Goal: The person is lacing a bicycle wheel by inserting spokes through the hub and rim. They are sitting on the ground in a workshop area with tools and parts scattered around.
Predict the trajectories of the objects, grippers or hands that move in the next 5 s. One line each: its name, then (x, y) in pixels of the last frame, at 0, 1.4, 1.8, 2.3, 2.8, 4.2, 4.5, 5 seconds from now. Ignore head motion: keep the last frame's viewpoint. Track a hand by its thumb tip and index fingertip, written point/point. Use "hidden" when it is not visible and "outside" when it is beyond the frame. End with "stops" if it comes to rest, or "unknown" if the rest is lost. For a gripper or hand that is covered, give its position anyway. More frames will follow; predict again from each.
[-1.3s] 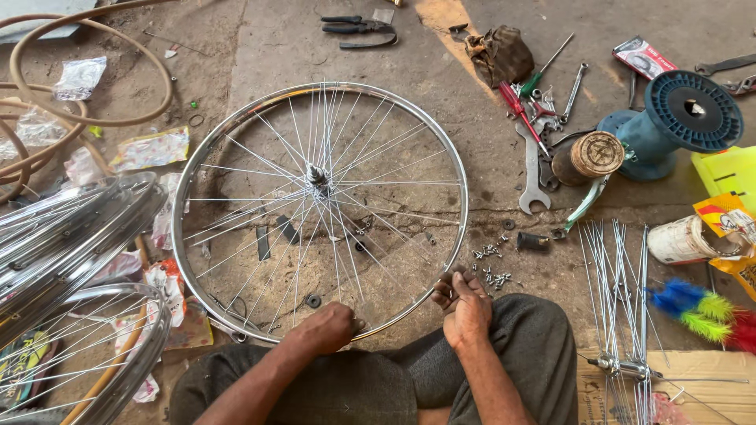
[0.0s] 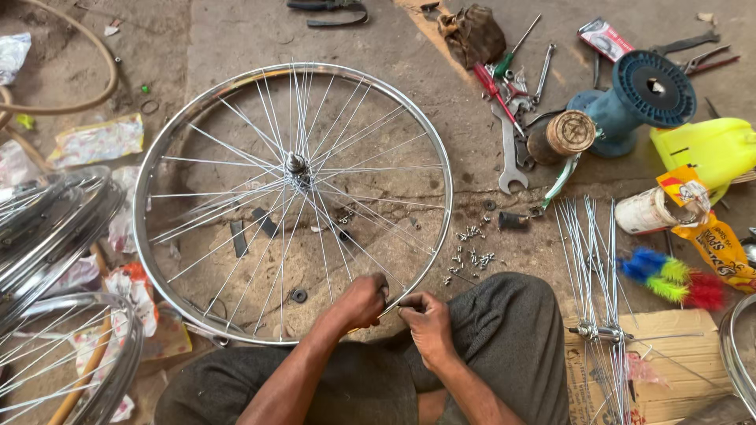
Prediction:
silver spoked bicycle wheel: (293, 201) (296, 199) (296, 199) (296, 199) (294, 194) (311, 191) (307, 192) (297, 193)
left hand: (381, 288)/(386, 296) (396, 287)/(394, 295) (394, 281)/(386, 292) (397, 281)/(390, 289) (384, 270)/(380, 279) (402, 274)/(392, 288) (396, 273)/(390, 279) (399, 279)/(392, 288)
right hand: (400, 310)/(400, 303) (397, 301)/(400, 298) (396, 298)/(400, 297) (396, 294)/(400, 297) (395, 287)/(400, 285) (406, 286)/(406, 283) (403, 290)/(406, 285) (399, 291)/(400, 290)

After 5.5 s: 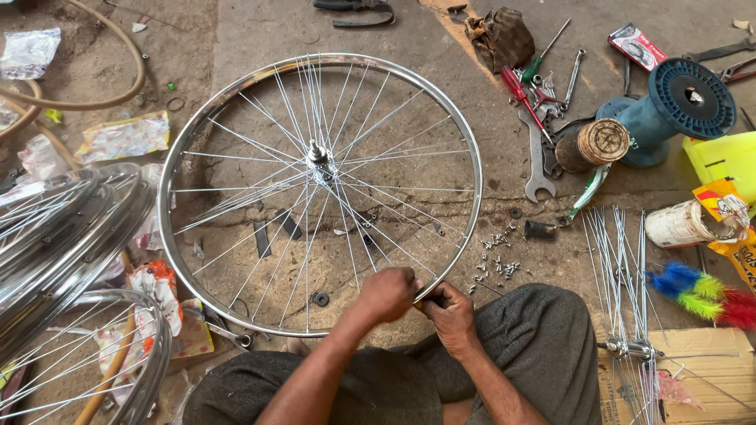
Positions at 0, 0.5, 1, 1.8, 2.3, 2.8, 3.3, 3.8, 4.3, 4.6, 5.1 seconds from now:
left hand: (419, 278)/(406, 291) (410, 293)/(412, 296) (355, 302)/(351, 306) (361, 196)/(363, 190) (363, 223)/(371, 222) (394, 245)/(396, 250) (402, 290)/(398, 288) (409, 280)/(404, 275) stops
right hand: (419, 299)/(420, 296) (417, 303)/(418, 299) (458, 276)/(454, 265) (458, 271)/(457, 267) (463, 269)/(461, 271) (457, 265)/(459, 265) (451, 262)/(451, 263) (424, 297)/(423, 289) (417, 289)/(424, 285) (410, 296)/(418, 297) (414, 296)/(420, 295)

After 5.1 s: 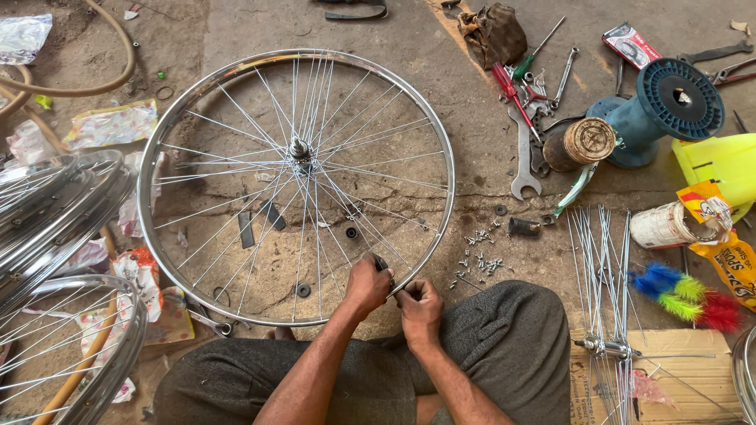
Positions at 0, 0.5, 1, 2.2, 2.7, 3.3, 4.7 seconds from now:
left hand: (391, 271)/(383, 273) (392, 270)/(386, 271) (392, 269)/(384, 272) (392, 267)/(381, 280) (371, 284)/(364, 298) (347, 294)/(334, 308) (380, 277)/(370, 271)
right hand: (396, 290)/(402, 289) (396, 288)/(402, 288) (403, 290)/(404, 286) (409, 284)/(409, 277) (432, 266)/(432, 260) (414, 258)/(413, 251) (395, 261)/(398, 257)

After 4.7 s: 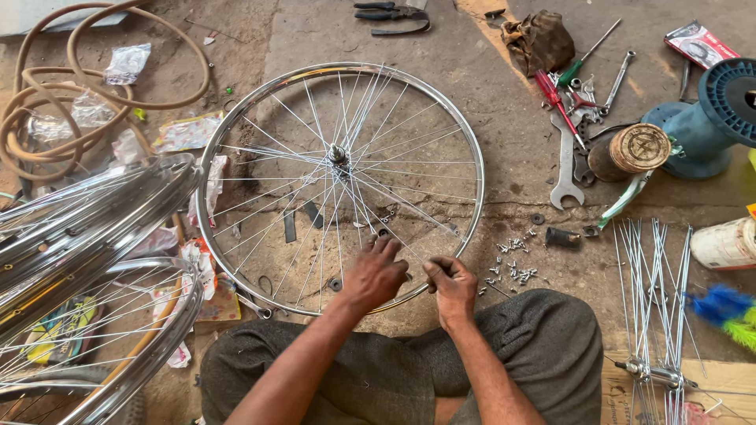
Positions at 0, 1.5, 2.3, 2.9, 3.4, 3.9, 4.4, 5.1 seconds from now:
silver spoked bicycle wheel: (340, 189) (337, 189) (335, 191) (337, 191) (336, 192) (365, 191) (361, 190) (349, 193)
left hand: (409, 278)/(400, 272) (416, 276)/(417, 284) (425, 281)/(424, 287) (420, 276)/(413, 288) (424, 277)/(420, 285) (418, 283)/(416, 291) (407, 293)/(405, 297) (392, 235)/(377, 230)
right hand: (426, 263)/(429, 261) (419, 291)/(426, 288) (419, 291)/(418, 291) (418, 292)/(419, 291) (419, 288)/(419, 288) (454, 273)/(451, 269) (432, 274)/(424, 285) (424, 260)/(423, 265)

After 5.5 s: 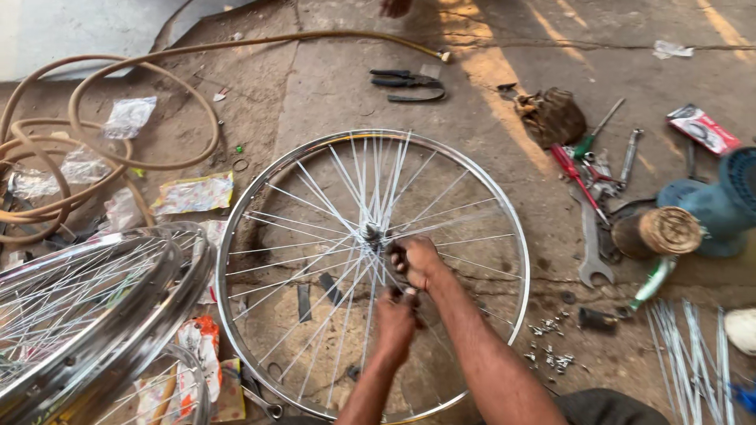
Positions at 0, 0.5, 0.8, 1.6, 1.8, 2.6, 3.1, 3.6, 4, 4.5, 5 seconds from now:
silver spoked bicycle wheel: (372, 274) (373, 273) (364, 268) (362, 263) (364, 264) (366, 263) (365, 263) (367, 262) (383, 255) (377, 250) (379, 249)
handful of small metal spoke nipples: (547, 326) (547, 326) (547, 326) (547, 326) (555, 328) (592, 336) (551, 361) (511, 394) hidden hidden hidden
left hand: (415, 282)/(415, 283) (413, 287)/(415, 285) (440, 276)/(440, 277) (457, 367)/(448, 361) (462, 365)/(451, 355) (460, 361)/(452, 350) (458, 353)/(450, 351) (464, 364)/(461, 364) (462, 362)/(458, 356) (459, 351)/(451, 347) (463, 348)/(451, 348)
right hand: (387, 226)/(382, 235) (446, 202)/(446, 212) (484, 375)/(489, 370) (541, 328)/(550, 298) (524, 327)/(521, 308) (597, 318)/(597, 312) (558, 342)/(545, 336) (517, 377)/(511, 366) (523, 377)/(521, 372) (476, 384)/(479, 376) (464, 379)/(470, 375)

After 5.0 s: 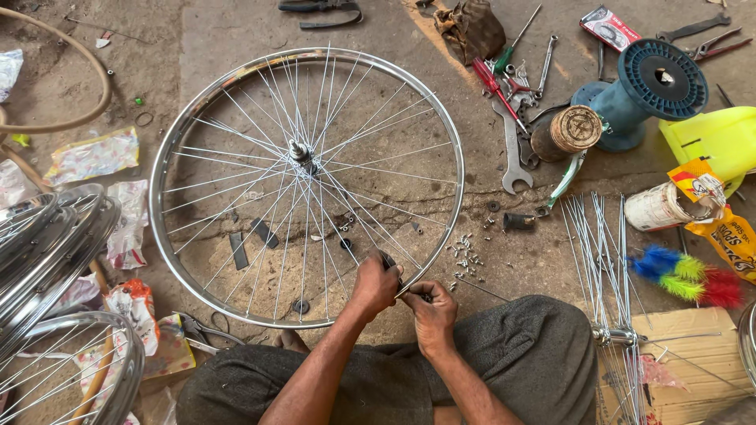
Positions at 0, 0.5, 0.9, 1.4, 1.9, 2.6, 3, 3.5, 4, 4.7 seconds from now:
left hand: (400, 266)/(390, 268) (399, 265)/(391, 270) (392, 272)/(387, 267) (402, 271)/(392, 282) (399, 266)/(389, 272) (402, 272)/(396, 286) (403, 271)/(394, 284) (402, 270)/(395, 282) (411, 269)/(401, 273) (407, 267)/(395, 276)
right hand: (404, 293)/(409, 288) (404, 291)/(412, 285) (402, 284)/(408, 278) (402, 286)/(406, 278) (404, 286)/(409, 277) (407, 288)/(410, 286) (408, 289)/(409, 287) (408, 287)/(413, 280) (408, 281)/(412, 272) (405, 279)/(408, 273)

